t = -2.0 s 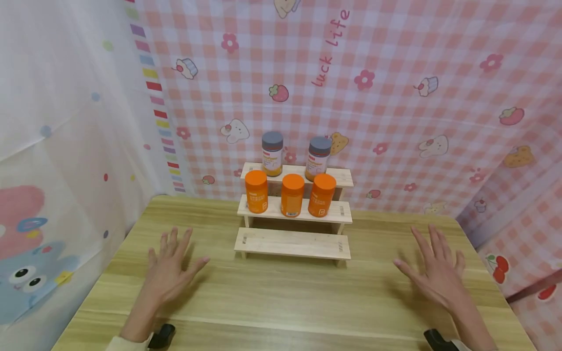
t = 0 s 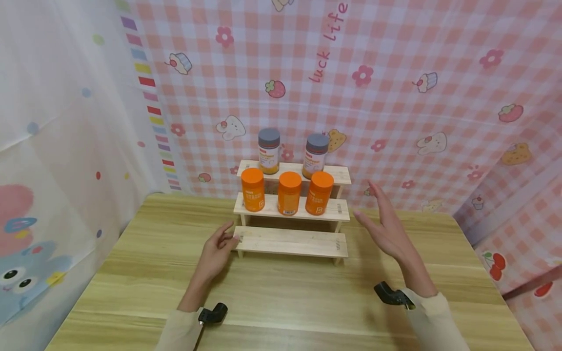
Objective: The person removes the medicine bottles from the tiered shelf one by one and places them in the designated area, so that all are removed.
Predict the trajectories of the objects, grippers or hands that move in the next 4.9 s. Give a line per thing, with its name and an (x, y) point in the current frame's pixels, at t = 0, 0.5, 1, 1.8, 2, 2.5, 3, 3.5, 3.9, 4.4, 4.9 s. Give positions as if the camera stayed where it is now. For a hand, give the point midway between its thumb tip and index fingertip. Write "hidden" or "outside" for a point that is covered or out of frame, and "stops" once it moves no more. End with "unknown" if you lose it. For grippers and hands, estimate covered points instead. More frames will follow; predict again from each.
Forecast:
gray-capped medicine bottle: (315, 156) (315, 156) (315, 156) (315, 156) (315, 156) (315, 156) (317, 155) (324, 152) (336, 152) (350, 158) (369, 170)
right hand: (356, 194) (347, 182) (338, 169) (323, 152) (317, 150) (311, 149) (313, 147) (320, 144) (330, 145) (345, 150) (363, 160)

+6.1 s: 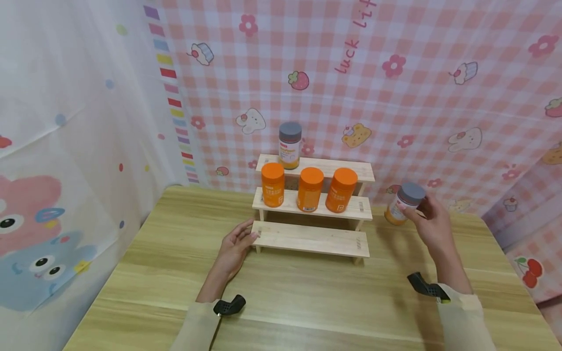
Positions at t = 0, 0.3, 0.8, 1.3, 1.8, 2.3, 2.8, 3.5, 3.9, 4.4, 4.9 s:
gray-capped medicine bottle: (405, 204) (405, 213) (404, 225) stops
right hand: (398, 193) (398, 203) (397, 215) (398, 213) (397, 205) (391, 196) (374, 185) (344, 165) (328, 153) (312, 142) (300, 136)

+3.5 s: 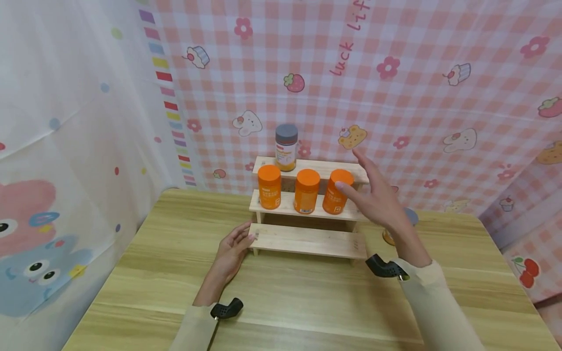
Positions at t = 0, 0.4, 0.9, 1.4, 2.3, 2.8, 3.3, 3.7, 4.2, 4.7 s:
gray-capped medicine bottle: (285, 147) (285, 147) (285, 147) (285, 147) (286, 148) (286, 144) (294, 140) (301, 139) (318, 142) (338, 150)
right hand: (340, 166) (324, 155) (308, 143) (296, 137) (285, 140) (283, 137) (289, 132) (297, 130) (312, 133) (334, 141)

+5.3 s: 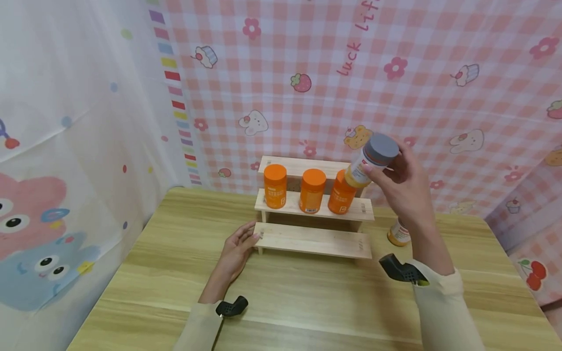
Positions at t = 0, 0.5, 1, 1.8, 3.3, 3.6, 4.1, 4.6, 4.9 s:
gray-capped medicine bottle: (371, 161) (388, 174) (401, 186) (420, 198) (451, 215) (444, 222) (438, 231) stops
right hand: (366, 152) (383, 165) (396, 177) (413, 191) (443, 204) (434, 214) (431, 220) (428, 223) (430, 218)

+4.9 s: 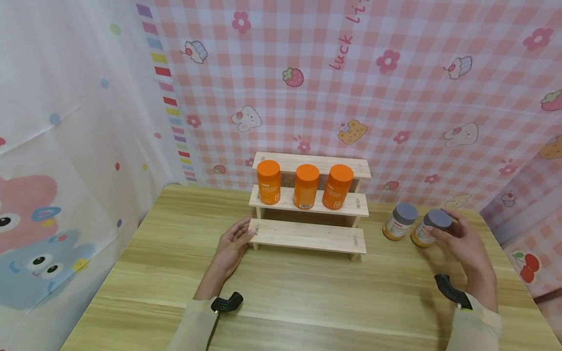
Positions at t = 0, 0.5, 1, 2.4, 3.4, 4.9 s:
orange medicine bottle: (338, 186) (338, 186) (338, 186) (338, 186) (338, 186) (374, 202)
right hand: (425, 213) (432, 201) (423, 193) (364, 192) (327, 181) (361, 195)

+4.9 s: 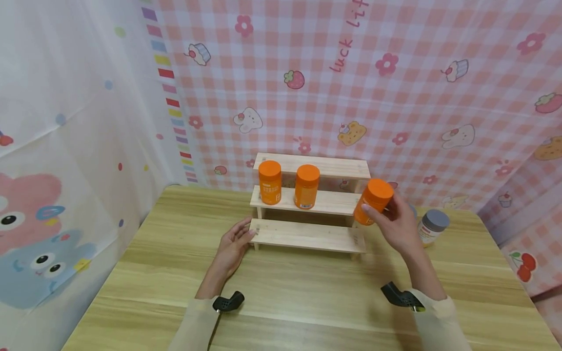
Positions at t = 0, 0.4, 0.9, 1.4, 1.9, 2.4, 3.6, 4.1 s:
orange medicine bottle: (373, 202) (386, 210) (395, 221) (401, 236) (400, 245) stops
right hand: (361, 195) (374, 203) (383, 214) (389, 228) (390, 236) (391, 232) (376, 214) (354, 208)

